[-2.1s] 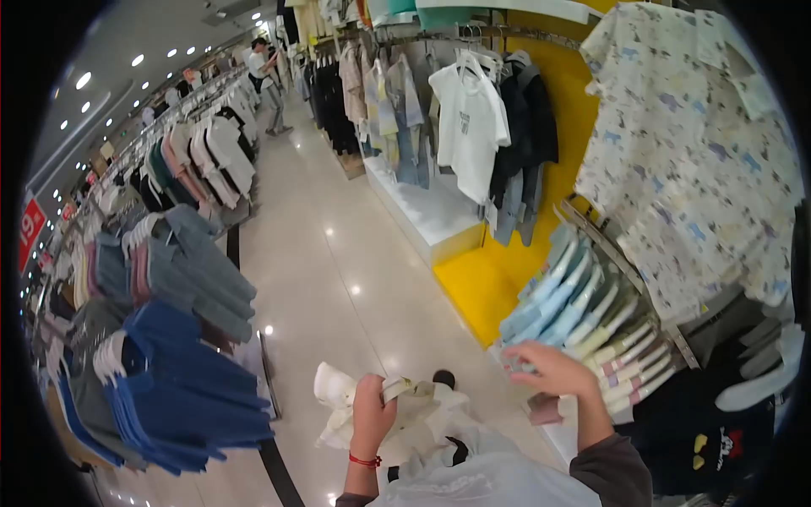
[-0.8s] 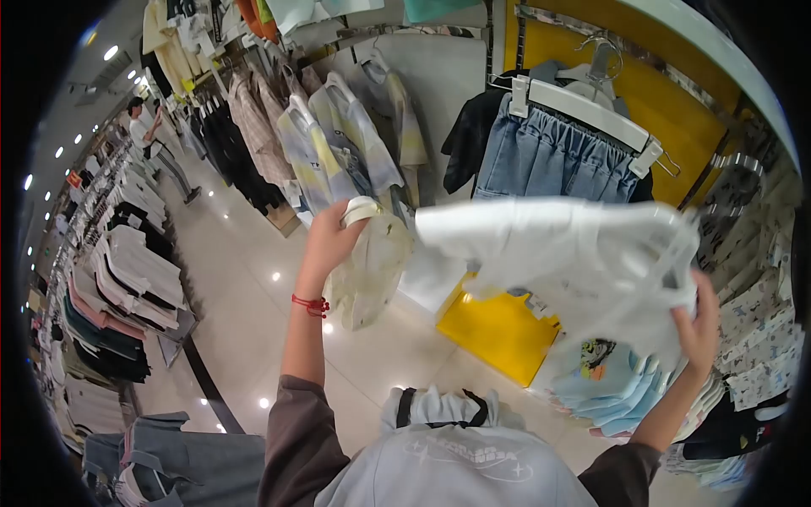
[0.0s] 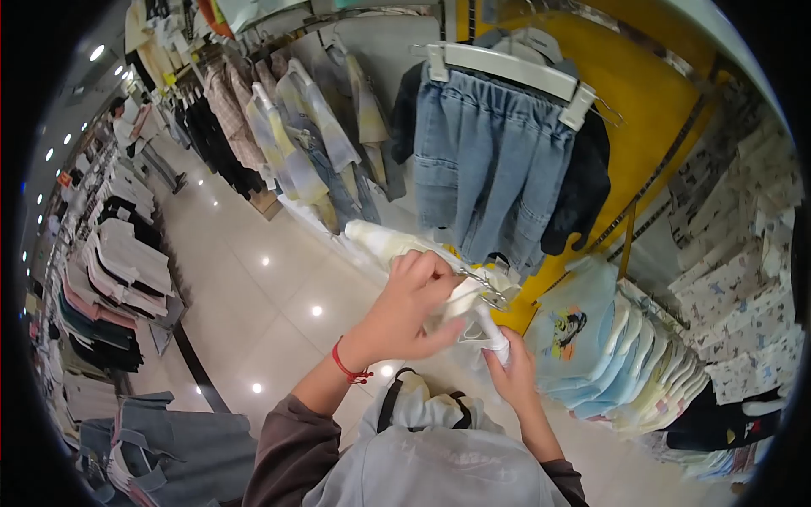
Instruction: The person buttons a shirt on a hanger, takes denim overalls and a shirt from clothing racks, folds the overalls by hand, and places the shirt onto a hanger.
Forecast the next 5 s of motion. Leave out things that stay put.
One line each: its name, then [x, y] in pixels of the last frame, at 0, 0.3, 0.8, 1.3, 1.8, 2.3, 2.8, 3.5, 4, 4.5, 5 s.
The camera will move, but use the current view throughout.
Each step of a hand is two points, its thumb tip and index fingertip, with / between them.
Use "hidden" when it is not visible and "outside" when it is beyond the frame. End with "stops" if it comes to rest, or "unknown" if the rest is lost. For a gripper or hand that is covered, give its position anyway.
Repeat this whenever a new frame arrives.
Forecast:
cream patterned button-up shirt: [412, 251] [476, 343] [500, 334] [477, 332] [521, 323] [406, 323] [402, 341] [423, 305] [423, 320] [496, 328] [522, 319]
white T-shirt on a hanger: [485, 330] [513, 394] [552, 403] [530, 389] [500, 363] [493, 271] [501, 296] [306, 380] [293, 408] [414, 353] [455, 348]
left hand: [451, 313]/[462, 286] [464, 332]/[479, 316] [511, 343]/[523, 321] [462, 350]/[464, 323] [438, 346]/[433, 315] [390, 256]/[387, 246] [385, 270]/[379, 244] [360, 232]/[361, 219] [305, 263]/[307, 250] [336, 311]/[326, 292] [364, 304]/[352, 289]
right hand: [486, 352]/[499, 330] [509, 396]/[508, 375] [540, 366]/[552, 366] [542, 353]/[544, 346] [588, 341]/[590, 332] [557, 350]/[560, 348] [523, 324]/[527, 310] [446, 362]/[462, 336] [486, 321]/[483, 317] [542, 341]/[541, 326] [544, 352]/[552, 352]

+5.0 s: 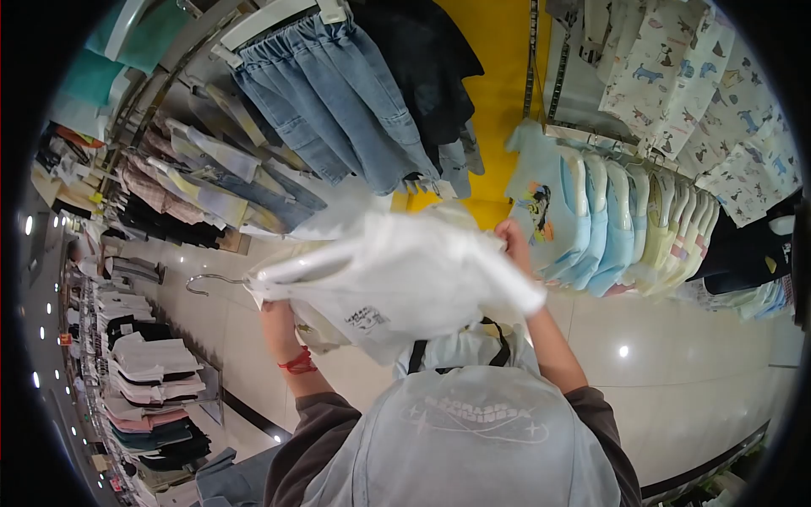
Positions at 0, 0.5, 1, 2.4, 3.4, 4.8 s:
cream patterned button-up shirt: [437, 218] [350, 295] [379, 309] [389, 261] [437, 214] [444, 272]
white T-shirt on a hanger: [399, 279] [416, 215] [431, 211] [455, 281] [424, 247] [435, 273]
left hand: [278, 280]/[271, 273] [319, 232]/[312, 220] [334, 241]/[331, 222] [337, 306]/[324, 275] [340, 259]/[321, 245] [376, 292]/[369, 264]
right hand: [489, 242]/[496, 238] [429, 338]/[419, 303] [489, 230]/[469, 217] [532, 254]/[520, 241] [523, 236]/[524, 209] [525, 242]/[534, 229]

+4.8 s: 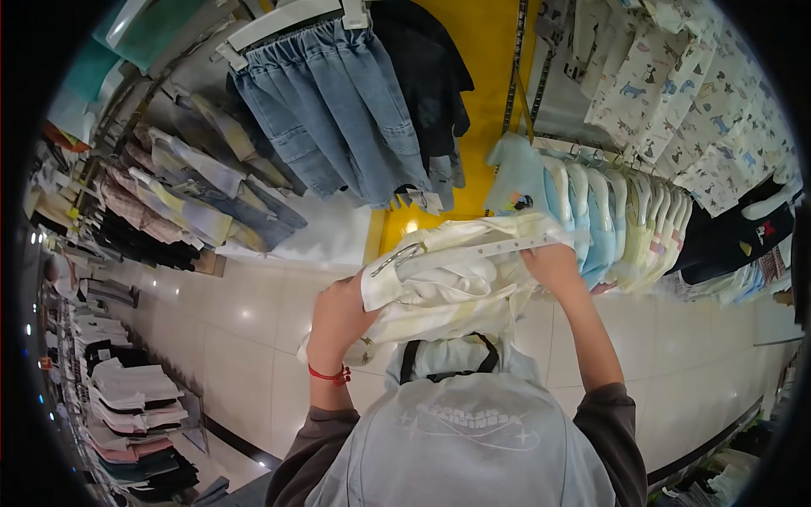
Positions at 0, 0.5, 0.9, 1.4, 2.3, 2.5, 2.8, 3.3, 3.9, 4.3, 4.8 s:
cream patterned button-up shirt: [450, 279] [428, 220] [428, 234] [447, 264] [360, 144] [328, 82] [306, 95] [284, 94] [272, 103] [287, 117] [238, 110]
white T-shirt on a hanger: [444, 279] [403, 234] [415, 253] [434, 266] [366, 43] [314, 10] [303, 30] [289, 43] [283, 51] [284, 38] [284, 38]
left hand: [386, 301]/[376, 274] [348, 266]/[328, 242] [371, 266]/[355, 243] [414, 285]/[391, 261] [305, 38]/[303, 39] [269, 9]/[272, 12] [262, 38]/[267, 36] [241, 50]/[249, 54] [232, 91]/[238, 85] [205, 117]/[213, 112] [193, 112]/[180, 99]
right hand: [521, 246]/[528, 234] [505, 353]/[493, 333] [498, 267]/[471, 250] [496, 226]/[499, 218] [420, 68]/[423, 26] [366, 14]/outside [337, 34]/[348, 8] [339, 33]/[338, 13] [323, 72]/[331, 13] [420, 109]/[446, 93] [374, 89]/[370, 53]

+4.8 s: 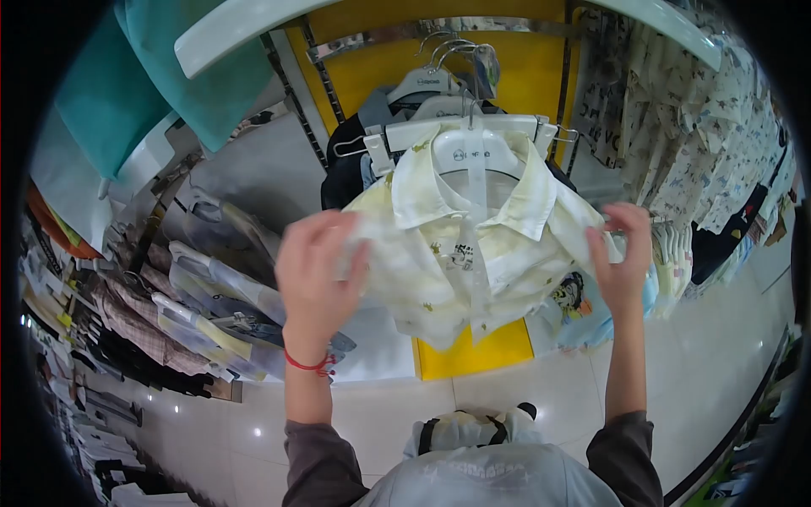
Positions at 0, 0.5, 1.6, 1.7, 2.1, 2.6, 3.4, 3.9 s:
cream patterned button-up shirt: [466, 247] [464, 257] [470, 260] [469, 259] [473, 268] [479, 262] [459, 282] [453, 291]
left hand: [360, 240]/[354, 217] [432, 221]/[426, 211] [466, 209]/[469, 197] [470, 210]/[473, 199] [483, 224]/[480, 207] [482, 219]/[483, 211] [480, 226]/[469, 217] [483, 231]/[452, 227]
right hand: [594, 232]/[608, 205] [509, 238]/[503, 207] [494, 216]/[493, 205] [492, 216]/[489, 204] [495, 218]/[495, 203] [502, 221]/[504, 213] [502, 221]/[518, 200] [495, 237]/[499, 221]

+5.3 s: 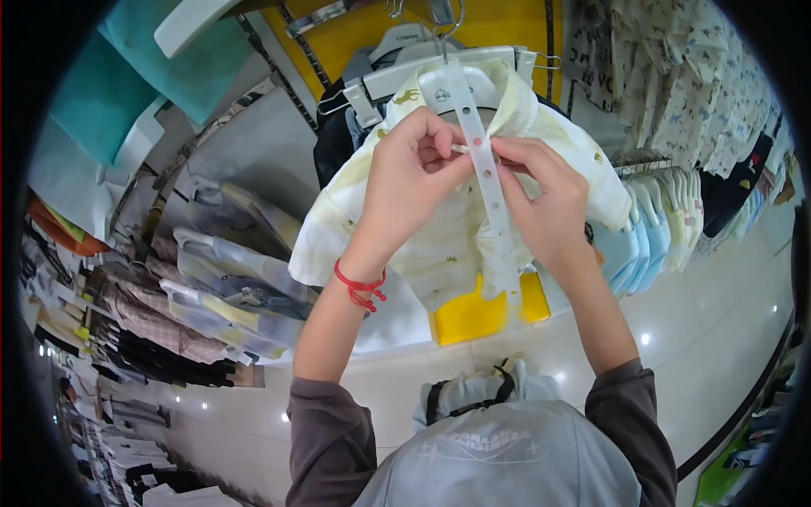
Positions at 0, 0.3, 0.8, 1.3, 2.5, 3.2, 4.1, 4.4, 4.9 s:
cream patterned button-up shirt: [459, 222] [461, 216] [491, 178] [513, 141] [526, 137] [529, 131] [526, 131] [525, 139] [487, 162]
left hand: [474, 157]/[442, 151] [473, 156]/[432, 156] [483, 153]/[451, 150] [479, 145]/[447, 145] [502, 151]/[468, 135] [504, 137]/[469, 135] [496, 145]/[487, 129] [508, 151]/[503, 135] [471, 210]/[466, 199]
right hand: [495, 167]/[497, 147] [494, 173]/[499, 151] [508, 163]/[513, 142] [504, 160]/[516, 132] [507, 153]/[524, 132] [511, 144]/[525, 126] [511, 144]/[520, 138] [520, 147]/[520, 141] [511, 192]/[521, 175]

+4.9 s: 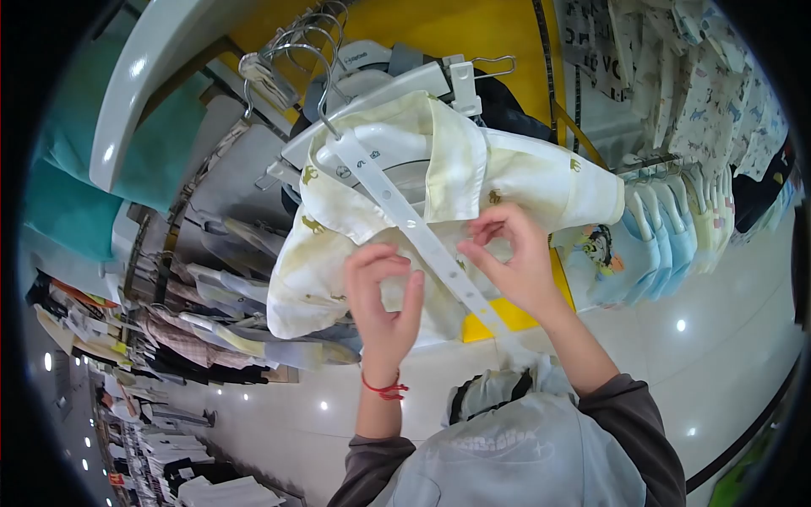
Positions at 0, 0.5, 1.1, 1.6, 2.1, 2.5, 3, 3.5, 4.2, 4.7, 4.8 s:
cream patterned button-up shirt: [433, 215] [411, 233] [426, 239] [423, 232] [353, 259] [389, 251] [404, 373] [376, 340] [426, 352] [429, 389] [426, 390]
white T-shirt on a hanger: [387, 165] [387, 165] [387, 165] [387, 165] [387, 165] [394, 175] [368, 334] [391, 281] [438, 336] [434, 390] [430, 390]
left hand: [416, 274]/[404, 268] [466, 283]/[453, 259] [482, 321]/[470, 305] [416, 321]/[401, 314] [254, 333]/[219, 324] [353, 212]/[315, 192] [332, 315]/[282, 269] [364, 304]/[312, 290] [399, 340]/[350, 323] [392, 390]/[366, 351] [385, 387]/[354, 348]
right hand: [464, 248]/[477, 226] [457, 266]/[467, 248] [490, 303]/[498, 286] [525, 277]/[542, 249] [647, 201]/[646, 191] [542, 214]/[534, 169] [529, 241]/[511, 176] [429, 351]/[372, 354] [528, 192]/[510, 177] [444, 346]/[435, 334] [449, 360]/[438, 356]

